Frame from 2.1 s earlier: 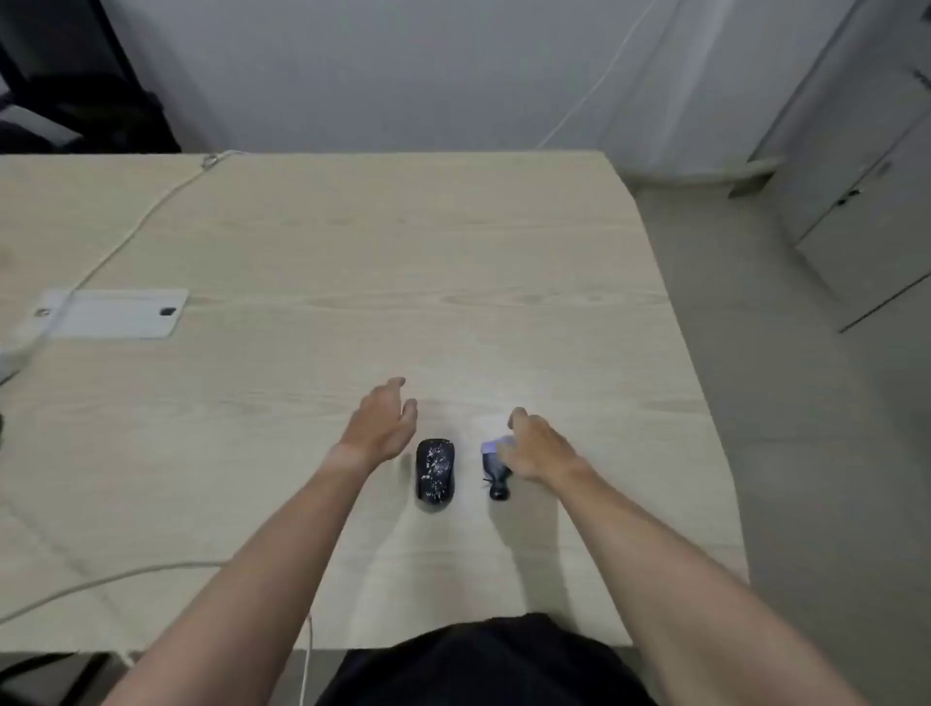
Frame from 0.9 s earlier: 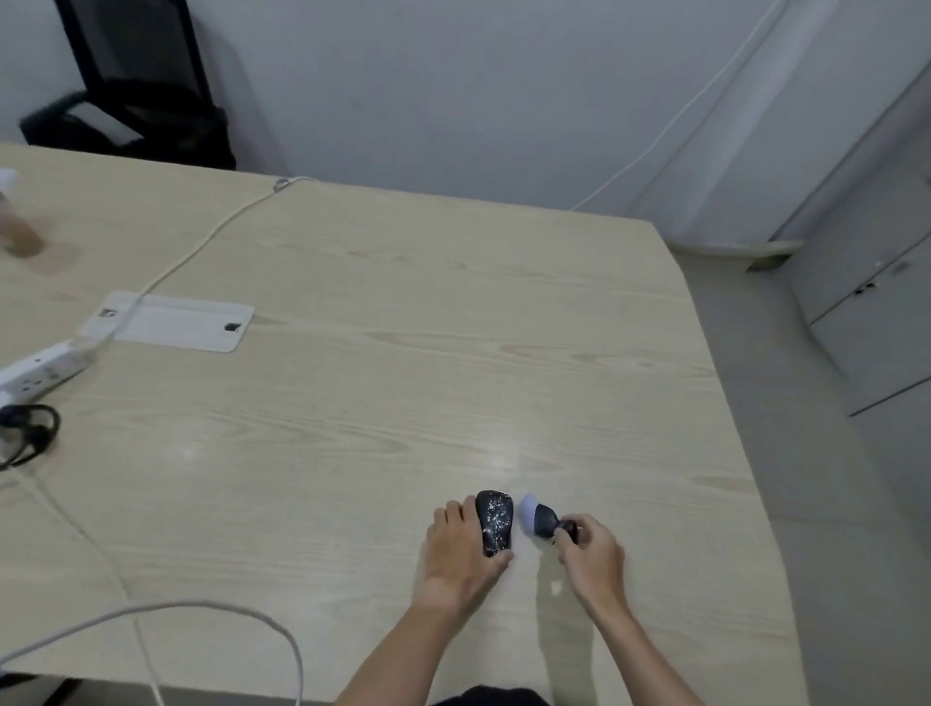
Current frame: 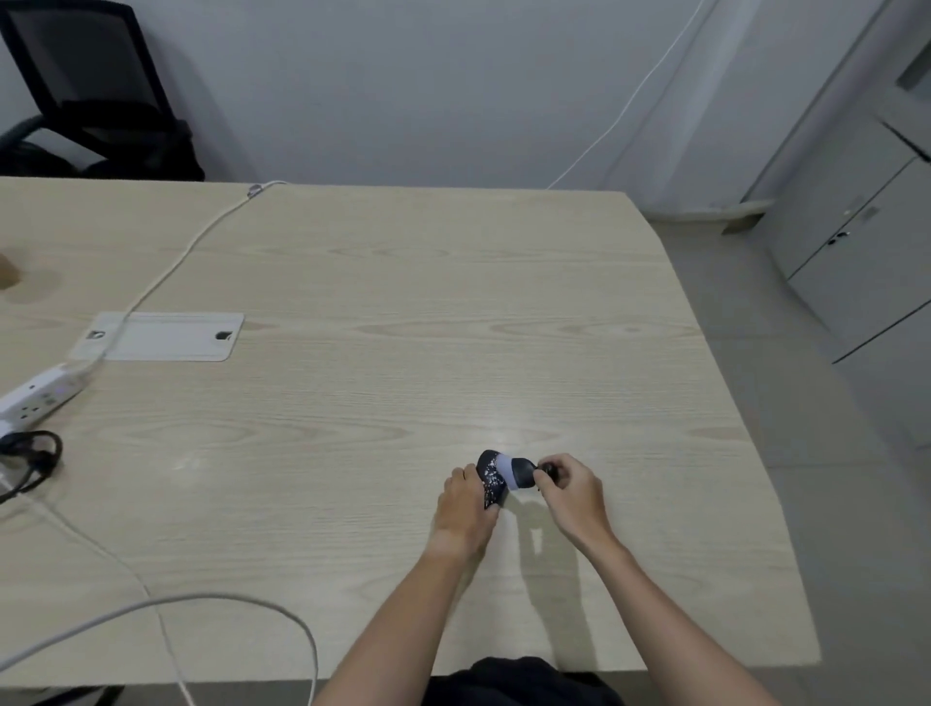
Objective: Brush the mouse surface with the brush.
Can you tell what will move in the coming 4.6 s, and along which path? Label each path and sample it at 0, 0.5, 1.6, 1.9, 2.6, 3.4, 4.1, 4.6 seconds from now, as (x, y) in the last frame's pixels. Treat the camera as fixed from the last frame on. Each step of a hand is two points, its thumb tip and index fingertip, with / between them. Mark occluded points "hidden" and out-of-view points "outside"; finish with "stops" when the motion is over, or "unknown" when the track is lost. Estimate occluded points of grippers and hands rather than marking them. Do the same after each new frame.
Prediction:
left hand: (495, 503)/(475, 476) (494, 503)/(479, 481) (495, 505)/(484, 487) (491, 506)/(476, 484) (499, 488)/(486, 488) (505, 506)/(485, 485) (505, 520)/(486, 503) (503, 519)/(483, 500)
right hand: (538, 476)/(536, 474) (535, 479)/(533, 481) (526, 469)/(524, 472) (522, 474)/(520, 476) (519, 481)/(517, 481) (539, 461)/(538, 467) (540, 454)/(540, 463) (533, 452)/(532, 459)

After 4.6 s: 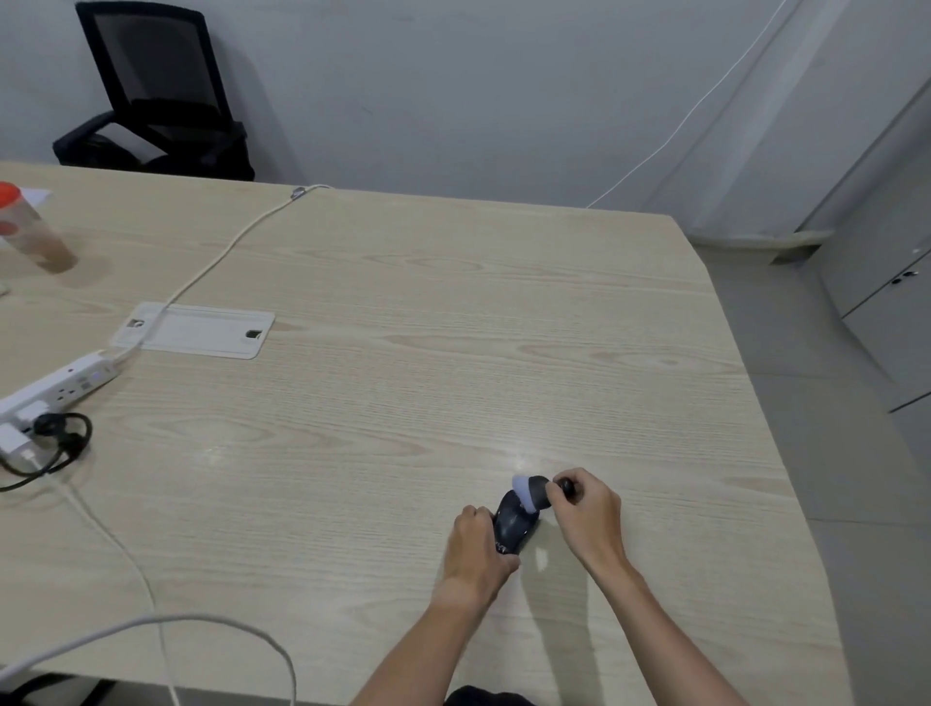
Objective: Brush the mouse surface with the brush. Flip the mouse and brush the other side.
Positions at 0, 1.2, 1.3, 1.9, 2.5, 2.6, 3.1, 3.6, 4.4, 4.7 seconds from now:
black brush with lavender bristles: (541, 492) (533, 527) (528, 541) (520, 565) (522, 513) (521, 522) (547, 503) (548, 501) (549, 500) (566, 502)
left hand: (515, 555)/(496, 532) (500, 569)/(503, 516) (481, 562)/(497, 511) (495, 502)/(506, 493) (523, 558)/(508, 542) (520, 560)/(506, 552) (520, 557)/(509, 539) (509, 562)/(503, 536) (494, 548)/(504, 514) (492, 540)/(507, 503)
right hand: (554, 488)/(551, 496) (544, 526)/(545, 531) (537, 544)/(540, 549) (527, 554)/(534, 564) (534, 507)/(535, 515) (530, 515)/(532, 524) (553, 500)/(553, 510) (561, 501)/(559, 507) (566, 500)/(565, 506) (581, 501)/(578, 506)

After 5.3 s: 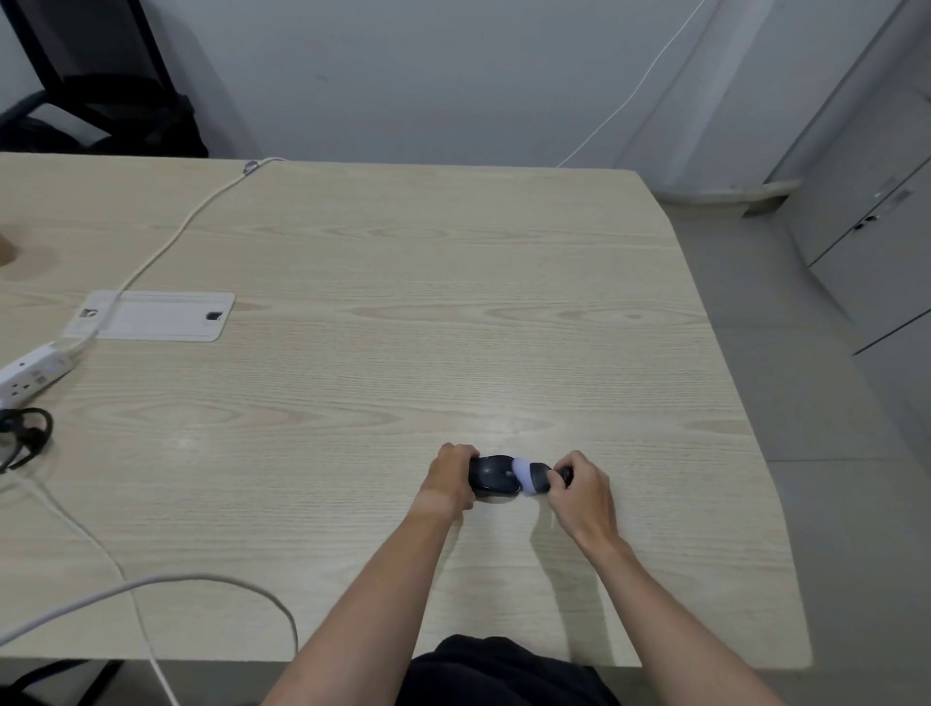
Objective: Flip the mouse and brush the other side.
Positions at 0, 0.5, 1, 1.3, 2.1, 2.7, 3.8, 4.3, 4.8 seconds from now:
black brush with lavender bristles: (540, 477) (529, 476) (514, 458) (492, 469) (513, 437) (522, 448) (519, 455) (535, 454) (493, 446)
left hand: (465, 500)/(478, 468) (465, 500)/(475, 468) (478, 499)/(475, 467) (490, 495)/(477, 475) (489, 497)/(475, 468) (495, 481)/(475, 454) (485, 506)/(485, 462) (480, 508)/(463, 461) (501, 505)/(478, 468)
right hand: (555, 477)/(556, 481) (543, 480)/(549, 484) (523, 454)/(524, 458) (501, 463)/(503, 466) (521, 429)/(520, 436) (535, 441)/(535, 447) (530, 443)/(529, 450) (545, 440)/(543, 452) (499, 433)/(500, 444)

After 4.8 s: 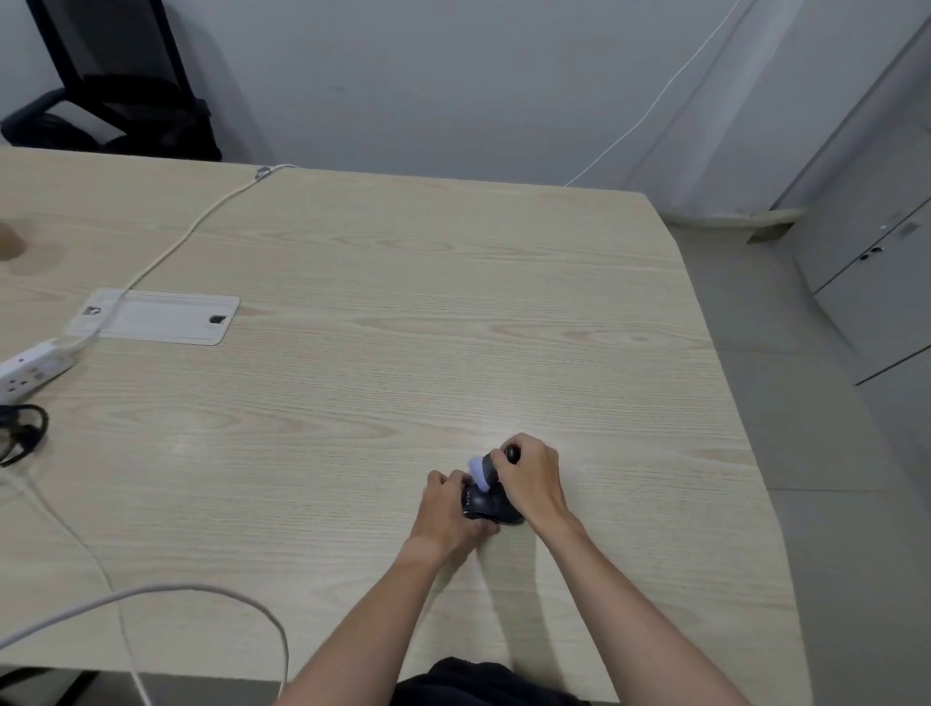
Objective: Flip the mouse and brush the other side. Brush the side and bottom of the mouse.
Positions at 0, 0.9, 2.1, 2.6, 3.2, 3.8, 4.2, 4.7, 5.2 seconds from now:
black computer mouse: (490, 502) (491, 500) (497, 499) (498, 500) (489, 502) (490, 505) (494, 504) (491, 492) (492, 481)
black brush with lavender bristles: (493, 466) (498, 459) (538, 506) (530, 511) (527, 478) (487, 465) (487, 466) (524, 466) (521, 464)
left hand: (499, 527)/(476, 488) (510, 500)/(466, 510) (488, 482)/(480, 460) (485, 482)/(482, 462) (478, 491)/(459, 468) (480, 492)/(465, 475) (497, 497)/(454, 488) (495, 493)/(466, 470) (511, 497)/(472, 471)
right hand: (500, 453)/(500, 465) (500, 449)/(503, 459) (544, 506)/(549, 514) (537, 510)/(543, 519) (537, 475)/(538, 480) (498, 450)/(498, 455) (496, 454)/(499, 461) (532, 452)/(535, 460) (532, 453)/(531, 460)

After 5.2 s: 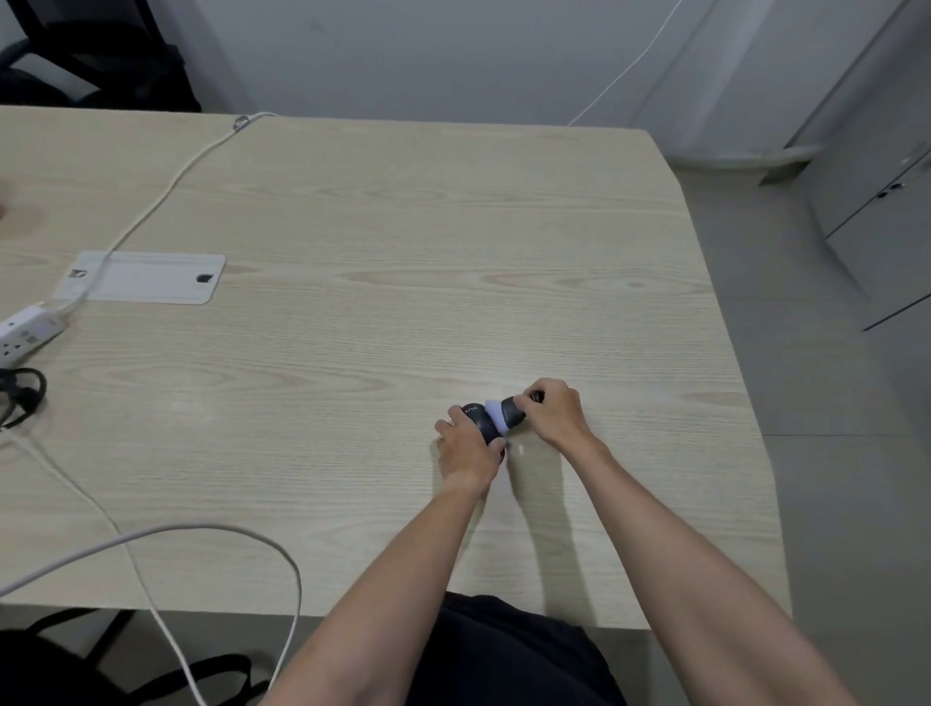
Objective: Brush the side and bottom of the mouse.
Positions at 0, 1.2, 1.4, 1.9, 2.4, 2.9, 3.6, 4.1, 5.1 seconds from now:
black computer mouse: (483, 428) (489, 419) (493, 419) (501, 421) (494, 429) (494, 428) (486, 429) (481, 427) (480, 425)
black brush with lavender bristles: (512, 410) (519, 391) (519, 400) (535, 394) (514, 408) (526, 399) (520, 412) (507, 394) (495, 384)
left hand: (502, 442)/(463, 419) (502, 446)/(477, 417) (502, 448)/(482, 414) (497, 448)/(487, 407) (493, 454)/(479, 417) (486, 458)/(477, 413) (466, 454)/(460, 399) (508, 431)/(452, 433) (501, 442)/(457, 424)
right hand: (523, 399)/(522, 407) (530, 383)/(529, 390) (529, 391)/(527, 396) (539, 386)/(538, 392) (520, 395)/(521, 402) (529, 392)/(529, 399) (528, 401)/(529, 412) (513, 391)/(515, 398) (502, 377)/(500, 382)

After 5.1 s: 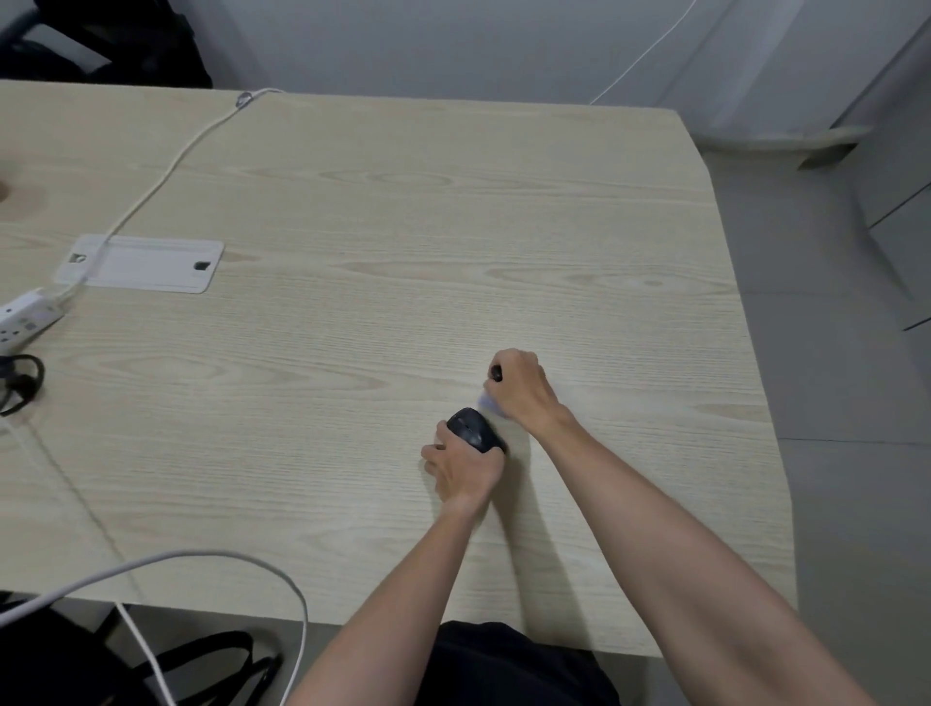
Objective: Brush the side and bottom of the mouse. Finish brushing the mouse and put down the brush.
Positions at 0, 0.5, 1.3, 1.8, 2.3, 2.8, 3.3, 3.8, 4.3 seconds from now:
black brush with lavender bristles: (493, 390) (482, 390) (506, 411) (485, 407) (520, 395) (510, 417) (535, 444) (515, 420) (493, 400)
left hand: (496, 452)/(452, 430) (503, 447)/(452, 442) (496, 458)/(464, 440) (506, 462)/(475, 456) (502, 464)/(474, 460) (499, 467)/(474, 465) (451, 459)/(451, 421) (503, 457)/(473, 421) (505, 457)/(472, 421)
right hand: (501, 383)/(498, 388) (489, 384)/(497, 393) (515, 403)/(515, 410) (491, 396)/(494, 405) (523, 390)/(524, 398) (516, 407)/(516, 414) (539, 436)/(539, 445) (523, 416)/(523, 423) (501, 392)/(504, 398)

